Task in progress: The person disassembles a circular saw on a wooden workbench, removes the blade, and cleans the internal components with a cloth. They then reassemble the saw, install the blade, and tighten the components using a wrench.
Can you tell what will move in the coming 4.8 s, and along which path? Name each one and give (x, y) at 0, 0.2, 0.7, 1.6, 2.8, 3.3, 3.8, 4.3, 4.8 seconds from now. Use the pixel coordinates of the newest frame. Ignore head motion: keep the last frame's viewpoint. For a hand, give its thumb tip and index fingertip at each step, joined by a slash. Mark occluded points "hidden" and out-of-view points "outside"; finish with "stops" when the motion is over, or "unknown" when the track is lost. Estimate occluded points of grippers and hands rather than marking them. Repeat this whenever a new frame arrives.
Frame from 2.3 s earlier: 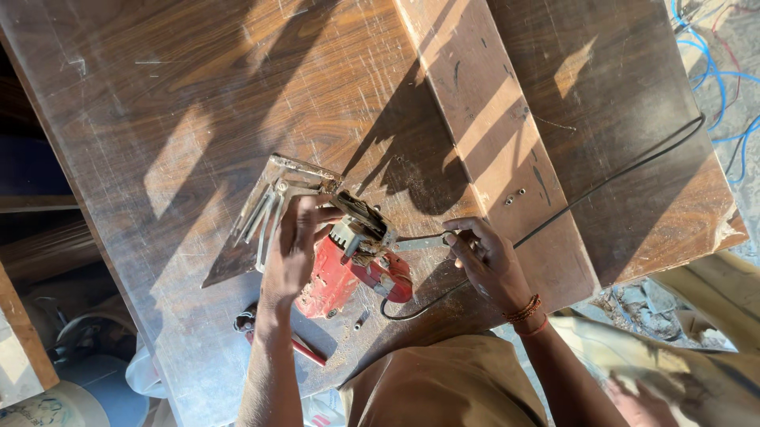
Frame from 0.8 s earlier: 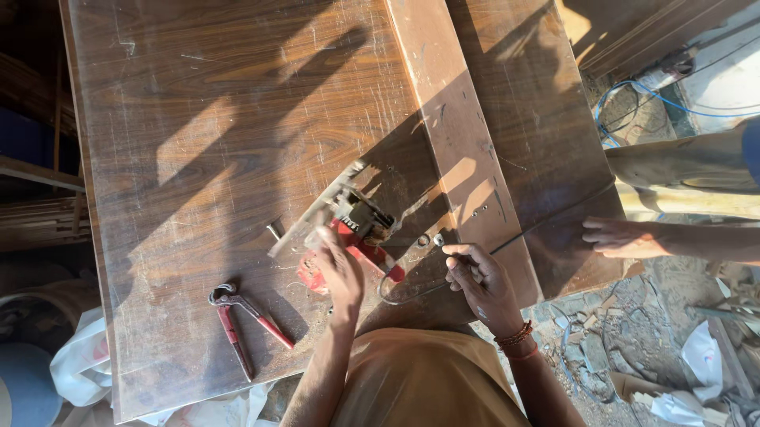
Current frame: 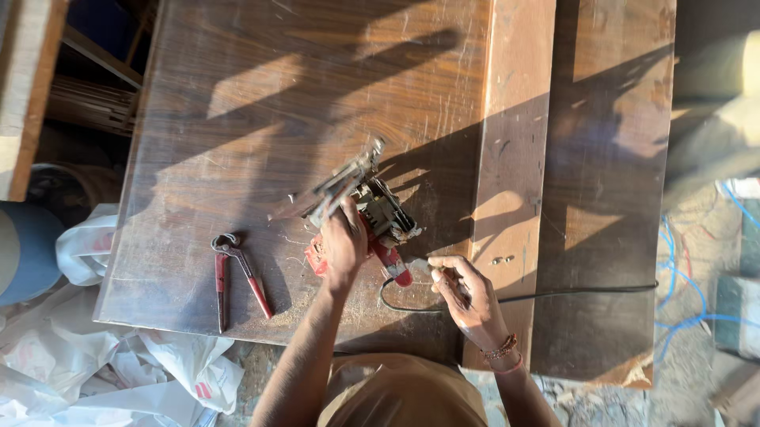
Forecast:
red circular saw: (356, 216) (361, 214) (368, 217) (360, 217) (380, 214) (381, 208) (381, 209) (380, 214) (384, 206)
long flat steel wrench: (420, 264) (425, 255) (423, 267) (410, 228) (456, 246) (446, 238) stops
thin metal nail: hidden hidden hidden hidden hidden hidden hidden (457, 269) (458, 251)
left hand: (340, 196)/(346, 189) (352, 205)/(357, 203) (364, 207)/(367, 194) (365, 211)/(374, 200) (381, 203)/(387, 203) (383, 200)/(394, 204) (412, 213)/(400, 208) (407, 214)/(397, 214) (415, 209)/(411, 200)
right hand: (437, 277)/(434, 266) (440, 266)/(440, 256) (437, 272)/(441, 265) (419, 252)/(424, 234) (481, 263)/(486, 257) (465, 299)/(476, 296) (460, 290)/(469, 289) (462, 263)/(468, 258) (467, 246)/(463, 244)

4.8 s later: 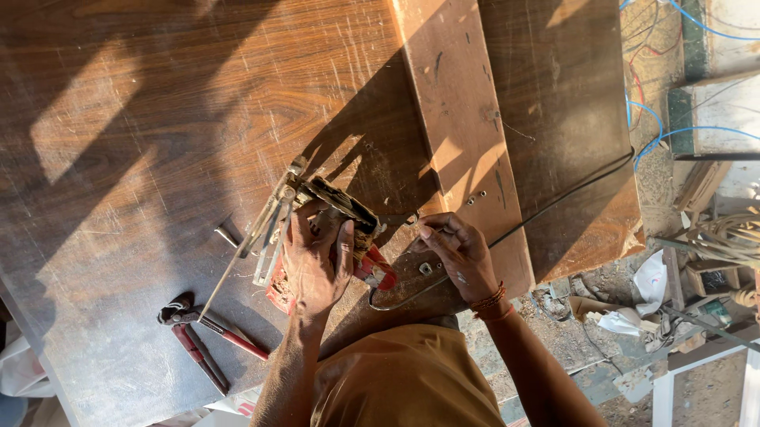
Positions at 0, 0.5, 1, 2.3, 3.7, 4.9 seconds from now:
red circular saw: (315, 237) (326, 229) (323, 237) (329, 238) (336, 239) (314, 230)
thin metal nail: (418, 238) (389, 233) (383, 231) (384, 235) (381, 232) (378, 220)
left hand: (351, 226)/(343, 213) (350, 228)/(346, 211) (311, 232)/(334, 221) (316, 243)/(349, 239) (365, 243)/(366, 226) (345, 214)/(327, 210)
right hand: (425, 232)/(421, 226) (395, 247)/(403, 242) (389, 238)/(395, 235) (388, 240)/(394, 239) (400, 242)/(398, 231) (390, 245)/(391, 225)

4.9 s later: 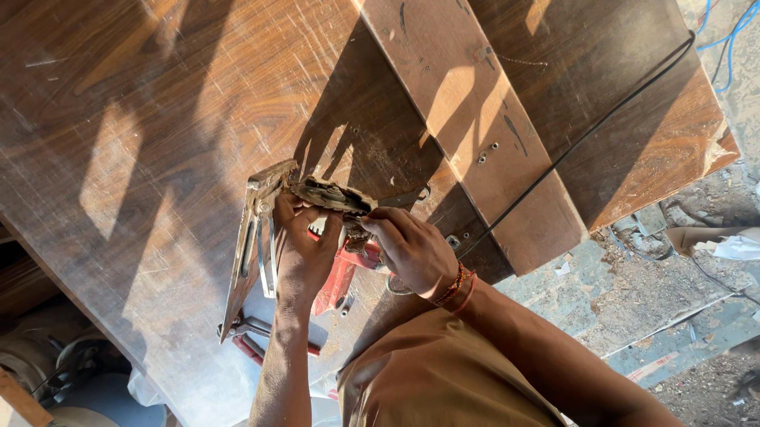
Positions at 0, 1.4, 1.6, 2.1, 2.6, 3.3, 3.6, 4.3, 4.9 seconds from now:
thin metal nail: (356, 219) (363, 221) (363, 222) (364, 226) (367, 224) (356, 228) (355, 224) (366, 226) (375, 227)
left hand: (340, 215)/(325, 215) (316, 240)/(328, 227) (321, 240)/(331, 245) (326, 230)/(342, 230) (327, 233)/(332, 230) (344, 232)/(339, 220) (338, 219)/(320, 220) (343, 220)/(330, 236) (341, 219)/(329, 233)
right hand: (376, 241)/(368, 221) (378, 244)/(375, 233) (381, 244)/(376, 235) (375, 242)/(379, 231) (377, 237)/(380, 231) (371, 241)/(370, 231) (367, 239)/(369, 229) (398, 228)/(395, 219) (391, 228)/(381, 222)

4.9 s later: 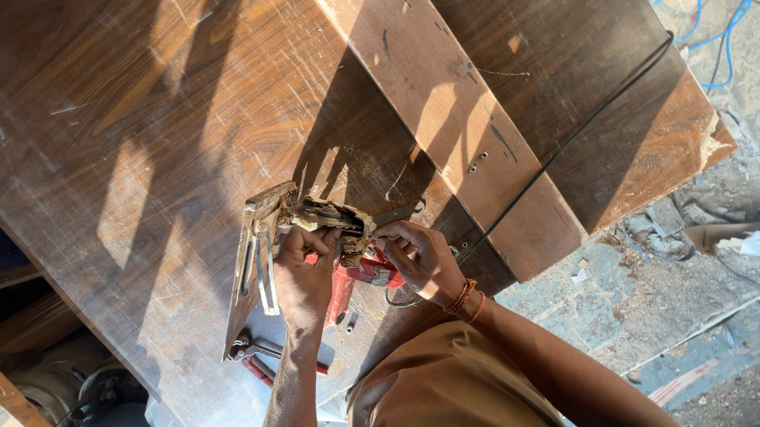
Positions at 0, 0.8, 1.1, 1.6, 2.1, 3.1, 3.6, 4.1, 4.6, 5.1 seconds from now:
red circular saw: (318, 251) (325, 253) (319, 253) (310, 259) (310, 261) (323, 258) (327, 254) (336, 259) (335, 252) (330, 252)
thin metal nail: (369, 241) (379, 240) (375, 238) (354, 234) hidden hidden (375, 231) (376, 231) (379, 229) hidden
left hand: (336, 236)/(324, 250) (352, 263)/(340, 248) (344, 253)/(331, 240) (344, 258)/(295, 239) (338, 255)/(323, 246) (343, 256)/(327, 253) (344, 253)/(331, 249) (345, 266)/(338, 264) (348, 255)/(338, 243) (323, 259)/(325, 246)
right hand: (385, 241)/(375, 236) (387, 242)/(384, 240) (387, 243)/(382, 233) (378, 252)/(364, 236) (380, 249)/(369, 228) (380, 247)/(372, 225) (381, 242)/(384, 229) (386, 232)/(388, 218) (389, 231)/(391, 220) (395, 219)/(399, 213)

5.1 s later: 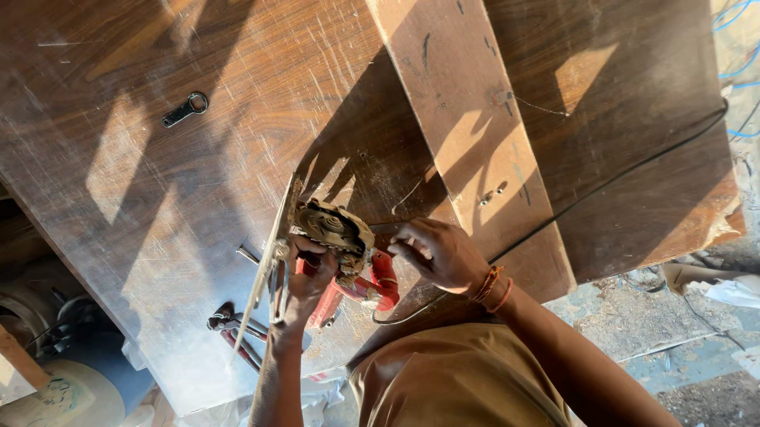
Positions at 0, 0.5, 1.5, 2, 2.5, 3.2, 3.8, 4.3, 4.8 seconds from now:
red circular saw: (323, 255) (319, 269) (314, 279) (313, 278) (315, 262) (310, 271) (312, 255) (311, 257) (330, 232)
left hand: (315, 262)/(319, 247) (312, 272)/(313, 239) (323, 247)/(311, 250) (325, 252)/(318, 254) (314, 245)/(313, 232) (308, 251)/(313, 245) (333, 244)/(329, 238) (352, 248)/(356, 228) (355, 244)/(347, 219)
right hand: (397, 248)/(402, 242) (471, 287)/(474, 279) (471, 344)/(475, 335) (436, 337)/(439, 326) (438, 329)/(440, 317) (441, 327)/(440, 316) (342, 280)/(352, 235) (316, 298)/(333, 280) (354, 342)/(342, 308)

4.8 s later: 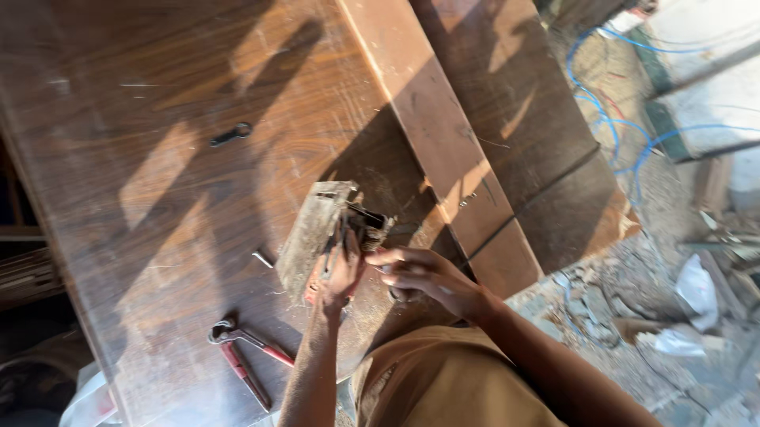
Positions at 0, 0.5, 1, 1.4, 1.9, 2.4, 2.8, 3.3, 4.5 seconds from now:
red circular saw: (335, 241) (328, 258) (333, 254) (340, 270) (325, 257) (314, 270) (341, 307) (376, 284) (365, 326)
short black ring wrench: (232, 134) (232, 134) (232, 134) (232, 134) (232, 134) (232, 134) (232, 134) (228, 159) (419, 284)
left hand: (357, 250)/(350, 229) (347, 247)/(338, 230) (339, 245)/(336, 237) (350, 271)/(350, 267) (295, 243)/(308, 247) (291, 263)/(289, 257) (351, 298)/(353, 297) (359, 282)/(368, 263) (293, 349)/(330, 302)
right hand: (387, 276)/(370, 260) (446, 258)/(436, 261) (452, 230)/(444, 234) (438, 197)/(432, 198) (447, 193)/(440, 194) (417, 171)/(413, 161) (300, 184)/(298, 177) (243, 169)/(235, 154) (421, 288)/(411, 279)

